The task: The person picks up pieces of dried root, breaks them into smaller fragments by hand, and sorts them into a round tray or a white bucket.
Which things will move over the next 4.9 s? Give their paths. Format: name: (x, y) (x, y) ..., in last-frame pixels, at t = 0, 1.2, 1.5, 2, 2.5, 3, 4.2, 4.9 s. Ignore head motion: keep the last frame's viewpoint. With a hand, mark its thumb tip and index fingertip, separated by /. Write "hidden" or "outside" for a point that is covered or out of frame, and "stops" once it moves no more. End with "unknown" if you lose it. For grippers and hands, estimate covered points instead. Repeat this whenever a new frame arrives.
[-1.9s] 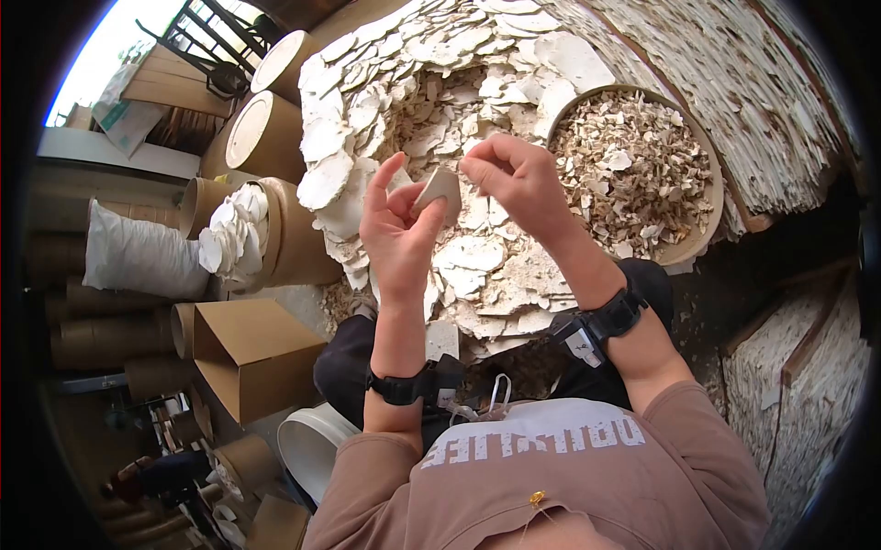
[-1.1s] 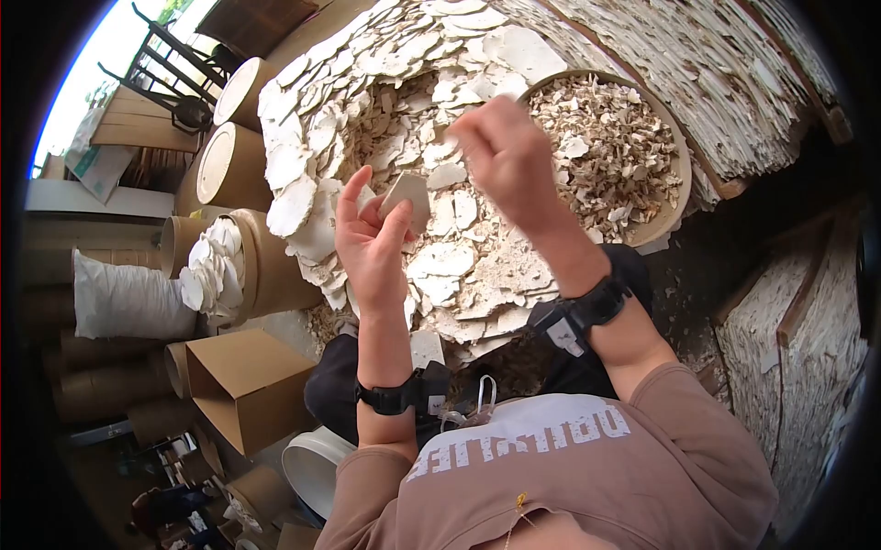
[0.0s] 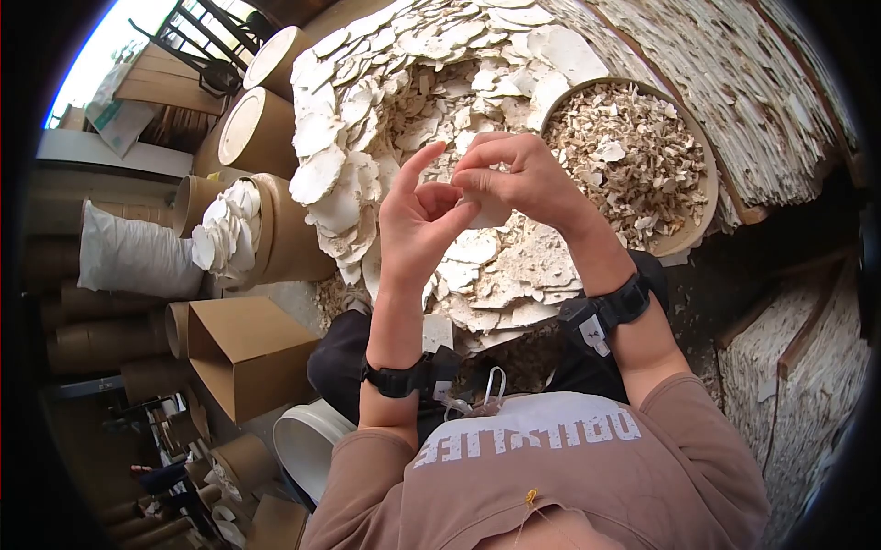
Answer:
small white root slice: (485, 203) (416, 172) (428, 168) (244, 356) hidden hidden hidden hidden
large oval white root slice: hidden hidden (377, 273) (377, 273) (377, 273) (384, 260) (442, 237) (452, 244)
left hand: (473, 203)/(441, 148) (408, 190)/(392, 165) (432, 185)/(411, 166) (249, 366)/(227, 356) (336, 303)/(328, 285) (382, 257)/(358, 273) (427, 221)/(398, 186) (438, 203)/(411, 182)
right hand: (462, 181)/(458, 181) (458, 157)/(455, 172) (450, 172)/(462, 173) (581, 78)/(583, 86) (557, 89)/(562, 96) (543, 98)/(551, 107) (441, 192)/(444, 189) (438, 187)/(447, 183)

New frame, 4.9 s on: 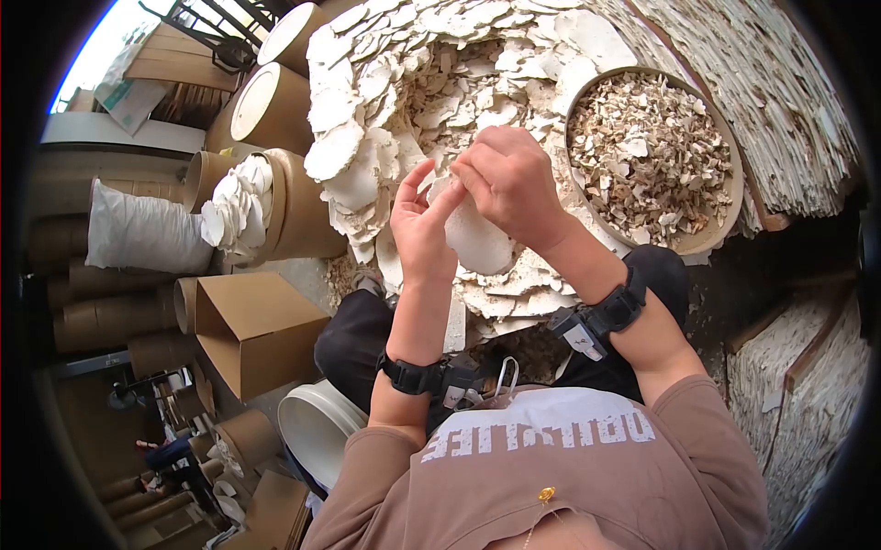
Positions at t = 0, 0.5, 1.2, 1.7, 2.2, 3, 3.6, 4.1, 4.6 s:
large oval white root slice: (474, 228) (446, 223) (446, 231) (453, 219) (435, 225) (408, 214) (387, 197) (406, 197) (399, 206)
left hand: (460, 185)/(432, 161) (431, 184)/(407, 162) (437, 197)/(421, 166) (421, 194)/(398, 172) (425, 210)/(413, 184) (403, 196)/(375, 170) (376, 184)/(346, 174) (392, 186)/(355, 174) (386, 194)/(353, 182)
right hand: (462, 167)/(472, 164) (458, 167)/(456, 176) (455, 184)/(463, 195) (452, 168)/(460, 187) (441, 185)/(452, 197) (435, 199)/(449, 222) (474, 161)/(478, 179) (449, 176)/(465, 185) (442, 195)/(458, 208)

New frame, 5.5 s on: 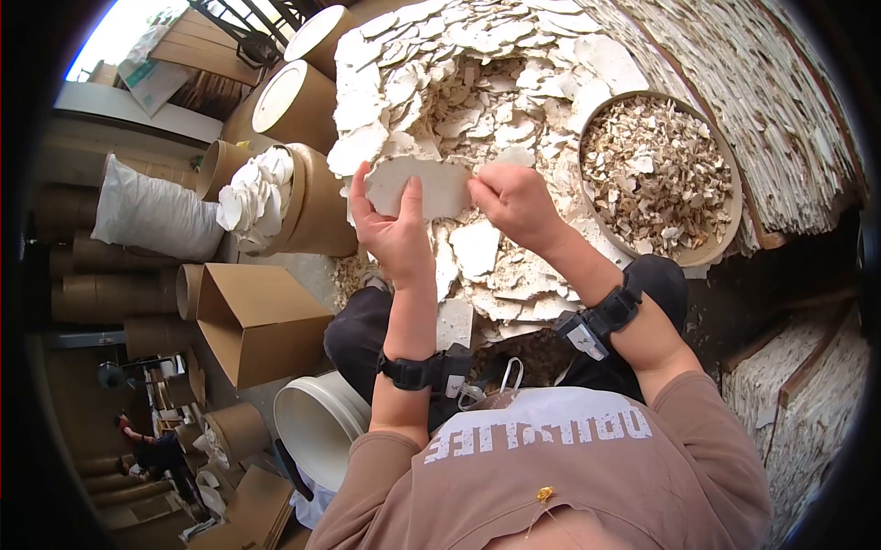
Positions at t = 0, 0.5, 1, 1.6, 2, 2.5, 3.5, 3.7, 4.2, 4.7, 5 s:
large oval white root slice: (418, 188) (403, 206) (463, 241) (446, 242) (439, 227) (423, 216) (412, 212) (413, 211) (266, 293) (288, 428) hidden
left hand: (411, 180)/(370, 166) (422, 196)/(404, 195) (466, 231)/(451, 178) (457, 224)/(434, 179) (437, 206)/(420, 172) (416, 195)/(396, 172) (402, 190)/(372, 177) (405, 188)/(370, 174) (274, 298)/(266, 300) (292, 431)/(271, 420) (301, 323)/(287, 286)
right hand: (472, 184)/(489, 198) (481, 165)/(486, 192) (466, 187)/(475, 210) (465, 203)/(489, 209) (494, 158)/(496, 180) (458, 195)/(471, 219) (454, 200)/(468, 227) (456, 213)/(476, 226) (658, 99)/(653, 101) (655, 99)/(655, 91) (631, 106)/(636, 101)

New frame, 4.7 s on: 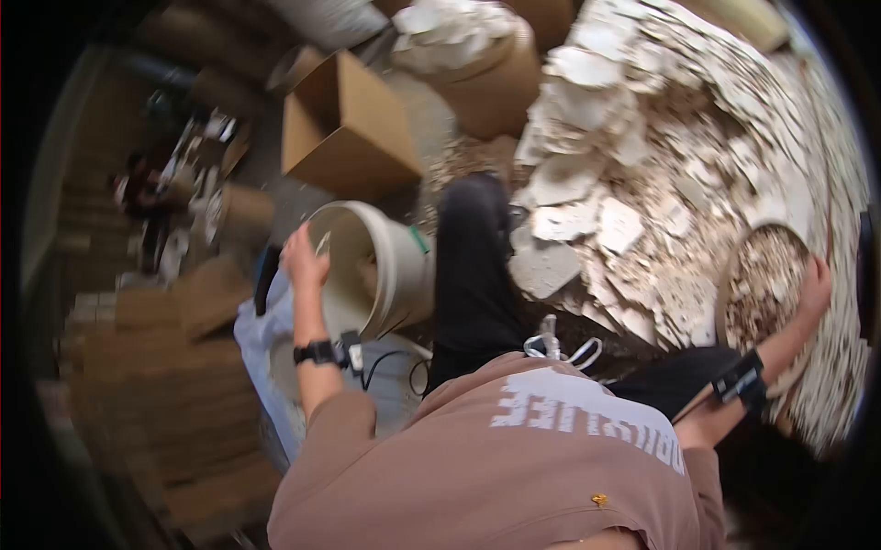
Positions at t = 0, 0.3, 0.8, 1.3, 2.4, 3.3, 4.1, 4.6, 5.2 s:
angular white root chip: hidden (695, 206) (675, 210) (627, 221) hidden hidden hidden hidden hidden
left hand: (324, 251)/(311, 226) (487, 157)/(501, 114) (659, 213)/(664, 188) (631, 207)/(640, 196) (692, 207)/(703, 188) (702, 229)/(715, 212) (719, 210)/(722, 205) (738, 193)/(732, 177) (732, 188)/(731, 174)
right hand: (811, 260)/(813, 255) (807, 252)/(809, 251) (806, 245)/(805, 243) (799, 238)/(797, 238) (784, 232)/(785, 231) (782, 231)/(782, 232) (803, 237)/(802, 237) (808, 236)/(807, 234) (799, 232)/(800, 228)

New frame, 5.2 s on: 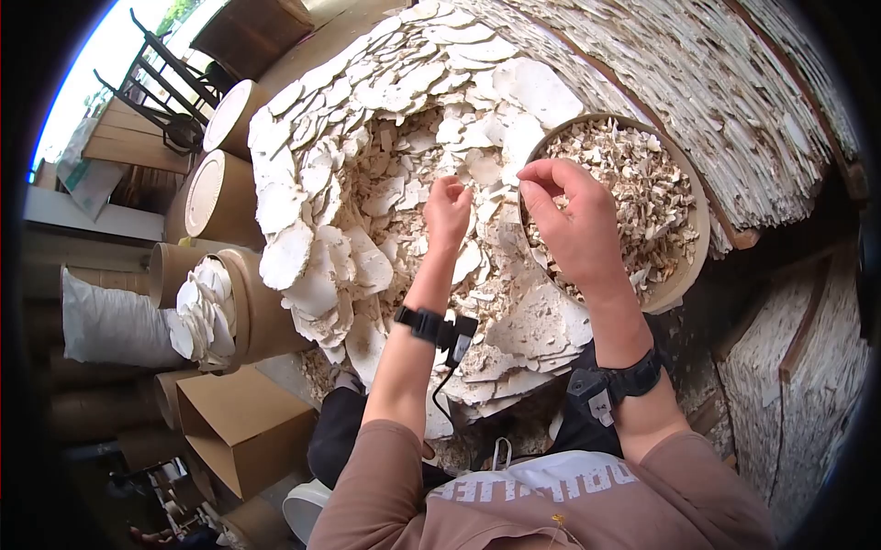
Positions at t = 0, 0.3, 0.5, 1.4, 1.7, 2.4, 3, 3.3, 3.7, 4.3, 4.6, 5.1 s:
brown and white root slice: hidden (478, 164) (465, 172) (446, 273) (430, 322) (412, 326) (414, 340) (412, 333) (416, 341) (389, 309) (412, 337) (382, 320)
left hand: (467, 189)/(455, 177) (477, 171)/(462, 163) (454, 192)/(442, 184) (421, 273)/(387, 230) (413, 318)/(392, 275) (397, 323)/(379, 293) (401, 331)/(382, 296) (392, 325)/(373, 294) (389, 326)/(377, 297) (362, 319)/(348, 294) (392, 328)/(374, 295) (369, 316)/(358, 298)
right hand: (533, 185)/(532, 175) (545, 174)/(544, 172) (532, 179)/(531, 173) (456, 256)/(453, 260) (428, 315)/(435, 318) (415, 312)/(419, 315) (407, 330)/(420, 329) (413, 308)/(424, 318) (417, 321)/(421, 331) (561, 181)/(574, 163) (415, 322)/(424, 306) (405, 314)/(415, 316)

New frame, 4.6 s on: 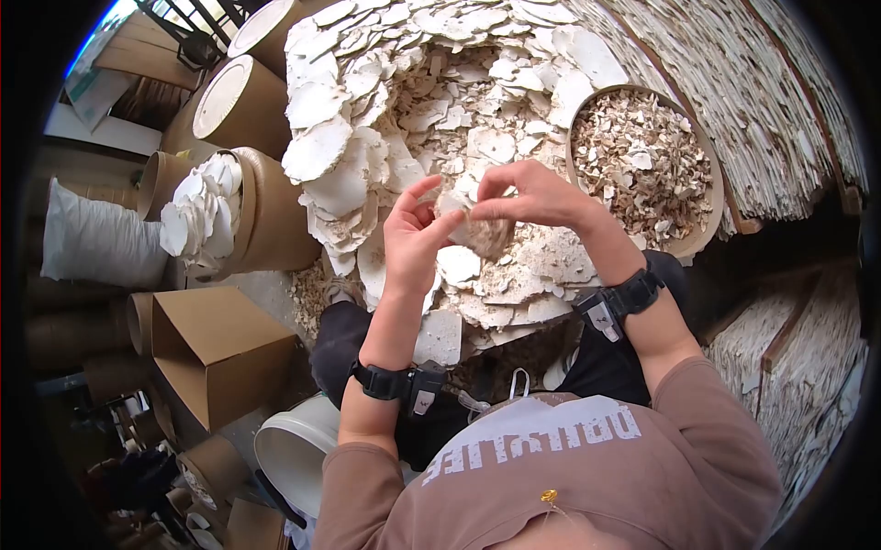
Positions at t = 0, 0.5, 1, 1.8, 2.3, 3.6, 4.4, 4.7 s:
brown and white root slice: (472, 224) (433, 209) (433, 208) (441, 200) (459, 210) (466, 220) (446, 202) (434, 202)
left hand: (455, 210)/(437, 178) (424, 200)/(409, 185) (425, 200)/(406, 183) (432, 203)/(419, 179) (461, 210)/(441, 178) (468, 217)/(445, 179) (445, 202)/(423, 179) (428, 200)/(411, 185)
right hand: (483, 206)/(487, 196) (476, 194)/(482, 201) (460, 225)/(471, 240) (624, 116)/(630, 106) (480, 209)/(492, 217) (470, 207)/(484, 210) stops

